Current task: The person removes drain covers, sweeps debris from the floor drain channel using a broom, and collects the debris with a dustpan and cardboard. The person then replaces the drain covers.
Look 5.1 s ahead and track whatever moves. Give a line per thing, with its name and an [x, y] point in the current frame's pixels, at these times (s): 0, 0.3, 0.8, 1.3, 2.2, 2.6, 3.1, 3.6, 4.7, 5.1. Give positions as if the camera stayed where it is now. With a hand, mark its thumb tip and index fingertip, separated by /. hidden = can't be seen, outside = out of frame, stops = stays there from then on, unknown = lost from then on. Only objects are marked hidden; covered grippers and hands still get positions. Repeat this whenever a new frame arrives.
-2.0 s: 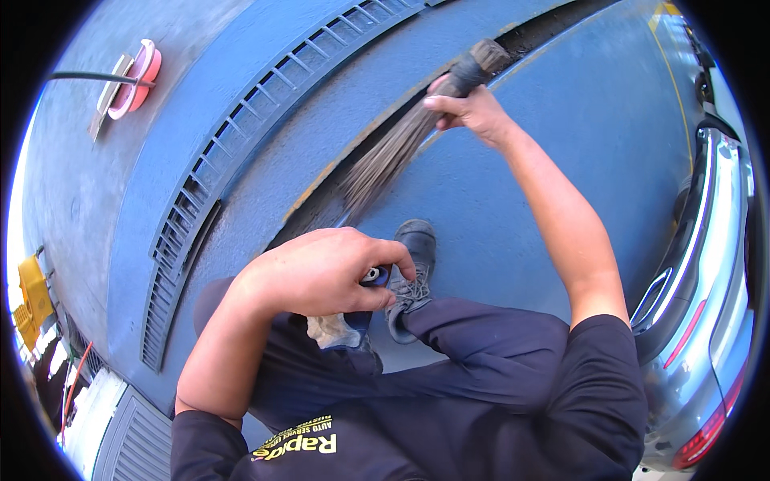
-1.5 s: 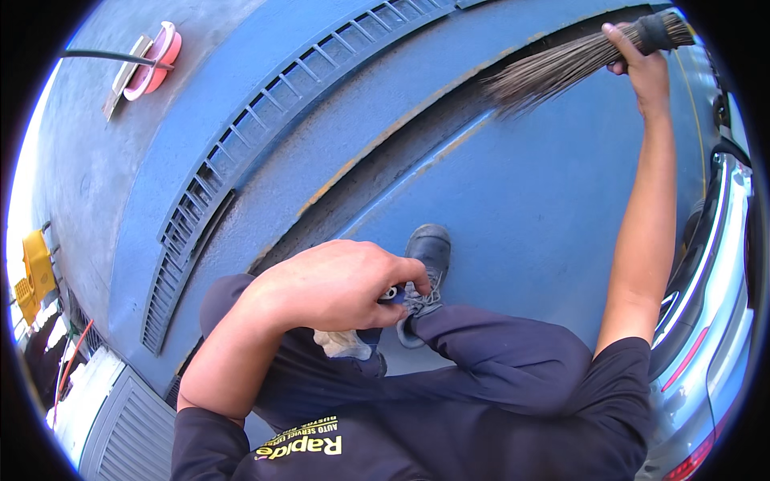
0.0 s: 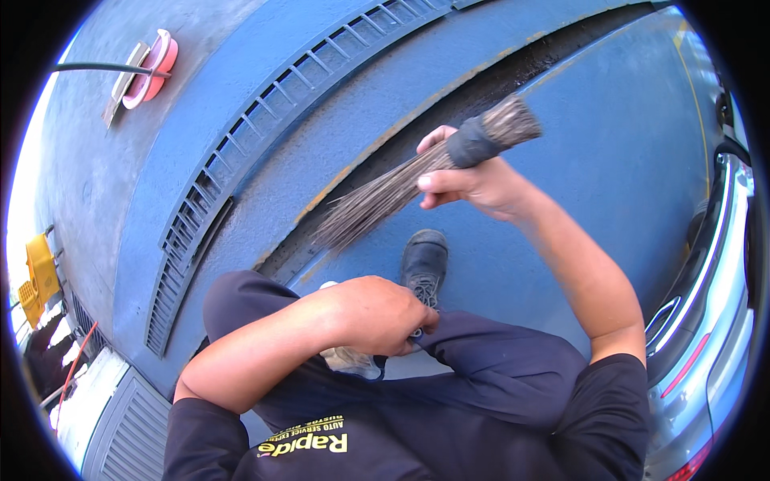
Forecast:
stick hand broom: [421, 171] [503, 112] [489, 136] [559, 80] [579, 81] [641, 76] [541, 122] [506, 168] [493, 158] [493, 158]
small dirty grey scoop: [349, 357] [348, 365] [348, 358] [344, 356] [339, 355] [343, 359] [343, 371] [281, 281] [228, 267] [228, 236]
left hand: [403, 345]/[424, 329] [399, 345]/[413, 326] [399, 339]/[419, 320] [392, 335]/[414, 315] [386, 333]/[409, 313] [392, 341]/[416, 321] [387, 349]/[415, 324] [376, 345]/[409, 301] [210, 239]/[203, 237] [202, 217]/[189, 228]
right hand: [429, 184]/[423, 155] [528, 102]/[534, 87] [519, 121]/[512, 97] [577, 64]/[578, 57] [600, 67]/[604, 70] [672, 69]/[676, 66] [523, 154]/[516, 141] [493, 178]/[478, 162] [348, 97]/[351, 87] [312, 96]/[317, 73]

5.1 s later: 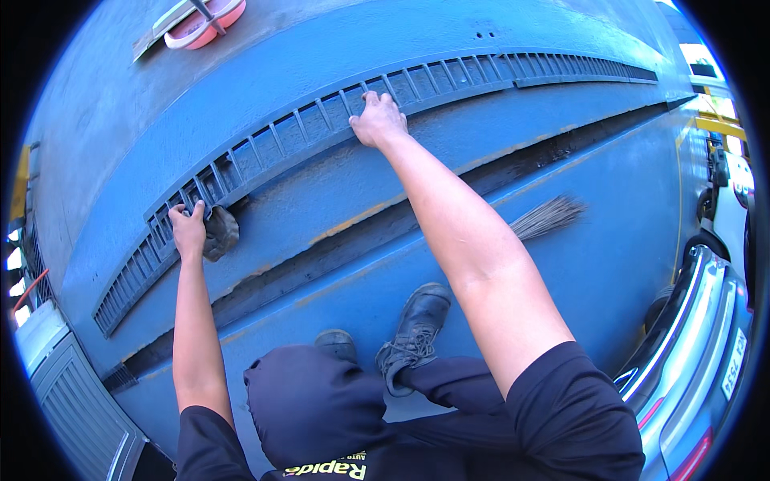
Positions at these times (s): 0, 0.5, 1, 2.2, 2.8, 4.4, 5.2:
small dirty grey scoop: [219, 232] [224, 225] [283, 234] [269, 231] [206, 245] [211, 309] [198, 338]
ladder-like metal drain grate: [331, 118] [324, 121] [362, 129] [398, 128] [400, 125] stops
ladder-like metal drain grate: [142, 271] [142, 271] [142, 271] [142, 271] [140, 265] [168, 334] [170, 347]
left hand: [198, 201]/[179, 208] [203, 205]/[190, 204] [257, 204]/[250, 189] [248, 200]/[248, 189] [191, 214]/[178, 229] [193, 288]/[187, 294] [176, 325]/[172, 331]
right hand: [361, 118]/[370, 97] [355, 115]/[361, 98] [455, 99]/[450, 90] [321, 160]/[325, 136] [340, 178]/[325, 151] [298, 265]/[315, 254] [268, 313]/[274, 291]

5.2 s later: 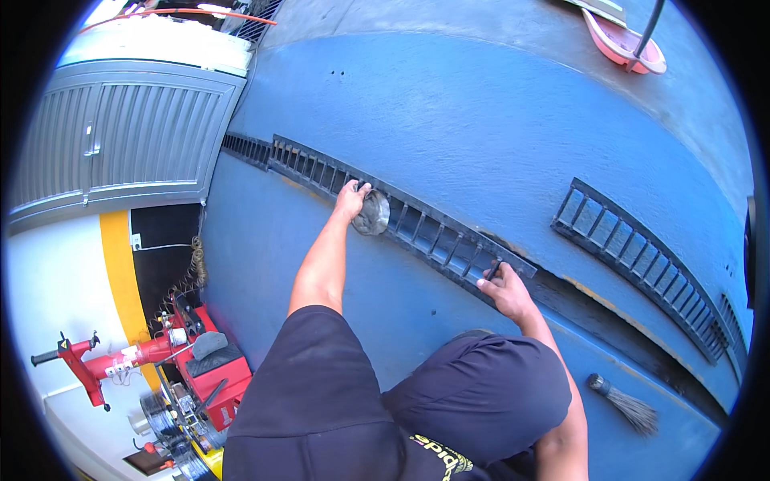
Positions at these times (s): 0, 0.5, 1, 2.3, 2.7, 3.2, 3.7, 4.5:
small dirty grey scoop: [372, 213] [371, 216] [375, 216] [444, 250] [455, 264] [450, 252] [501, 214] [533, 8]
left hand: [370, 185]/[355, 183] [367, 189]/[354, 188] [371, 188]/[354, 189] [465, 231]/[456, 223] [474, 250]/[463, 228] [480, 249]/[475, 236] [540, 191]/[550, 200] [567, 7]/[555, 14]
right hand: [480, 281]/[492, 269] [471, 279]/[486, 265] [464, 273]/[493, 256] [603, 399]/[599, 409] [606, 394]/[605, 397] [641, 363]/[636, 365] [635, 432]/[631, 422] unknown

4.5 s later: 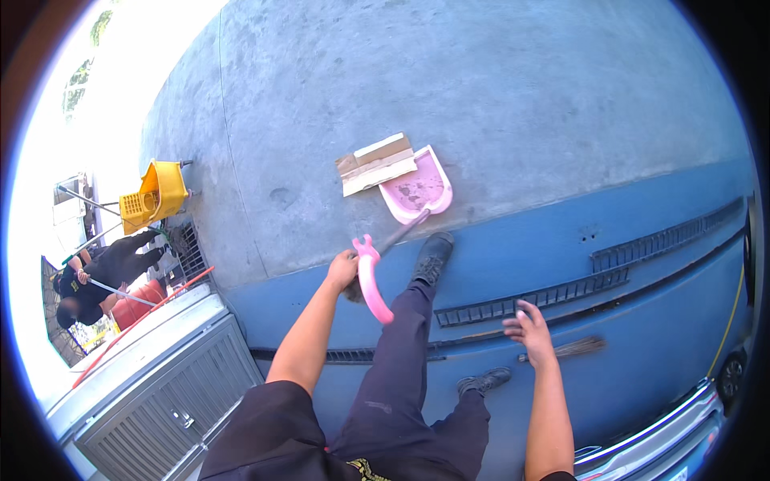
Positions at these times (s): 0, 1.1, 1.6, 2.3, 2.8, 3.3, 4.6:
small dirty grey scoop: [353, 289] [377, 204] [338, 215] [629, 92] [693, 99] hidden [743, 251]
pink long-handled dustpan: [416, 189] [428, 194] [584, 256] [639, 340] [636, 362] [653, 345] [673, 334]
folded brown cardboard piece: [377, 164] [372, 160] [400, 203] [684, 146] [727, 157] hidden [742, 286]
left hand: [363, 259]/[361, 260] [363, 186]/[361, 192] [366, 178]/[370, 180] [649, 100]/[638, 96] [706, 121]/[700, 123] unknown
right hand: [519, 312]/[517, 302] [450, 274]/[447, 271] [586, 376]/[579, 365] [609, 422]/[605, 424] [647, 412]/[642, 412] [659, 394]/[656, 394] [687, 392]/[685, 395]

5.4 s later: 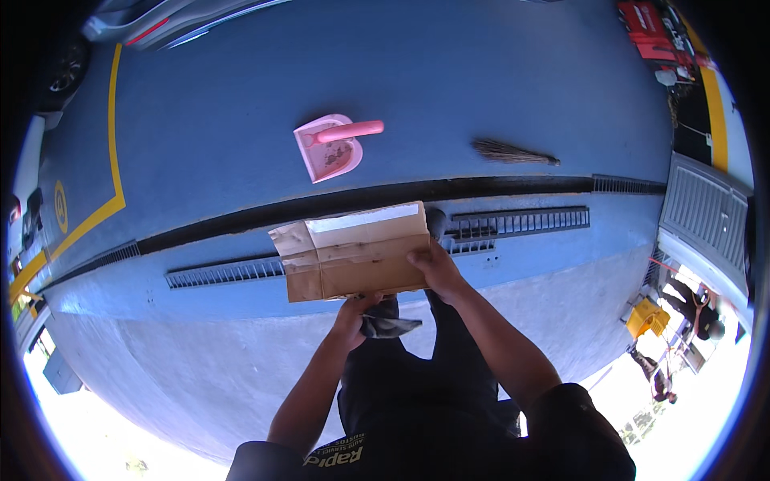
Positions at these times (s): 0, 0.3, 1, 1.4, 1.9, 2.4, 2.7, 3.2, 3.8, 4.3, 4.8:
small dirty grey scoop: [387, 322] [339, 314] [360, 222] [357, 190] [349, 188] [345, 182] [350, 182] [309, 214] [327, 227] stops
folded brown cardboard piece: [355, 251] [412, 271] [395, 226] [380, 211] [382, 205] [378, 201] [378, 200] [363, 202] stops
left hand: [378, 296]/[383, 296] [344, 274]/[341, 274] [406, 224]/[395, 215] [383, 224]/[373, 196] [376, 226]/[380, 195] [365, 218]/[364, 197] [370, 216]/[368, 195] [330, 203]/[311, 198] [332, 203]/[321, 202] stops
right hand: [409, 256]/[412, 238] [461, 259]/[455, 248] [422, 207]/[422, 203] [404, 194]/[402, 196] [401, 198]/[400, 202] [413, 204]/[413, 211] [387, 207]/[390, 199] [381, 205]/[388, 190] [385, 215]/[398, 208] [386, 208]/[400, 203] [378, 205]/[394, 191]

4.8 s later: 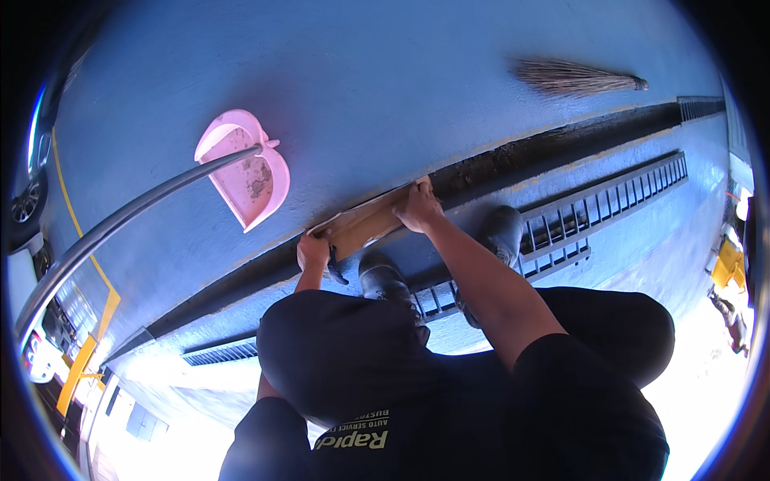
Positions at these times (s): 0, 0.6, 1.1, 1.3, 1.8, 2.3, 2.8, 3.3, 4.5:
stick hand broom: [580, 79] [580, 79] [580, 79] [580, 79] [580, 79] [576, 79] [527, 89] [526, 94] [663, 167]
right hand: [396, 213]/[416, 182] [393, 210]/[415, 180] [400, 208]/[413, 178] [403, 209]/[412, 178] [496, 153]/[497, 161] [589, 91]/[585, 74] [533, 101]/[530, 62] [570, 121]/[568, 100] [673, 179]/[672, 162]

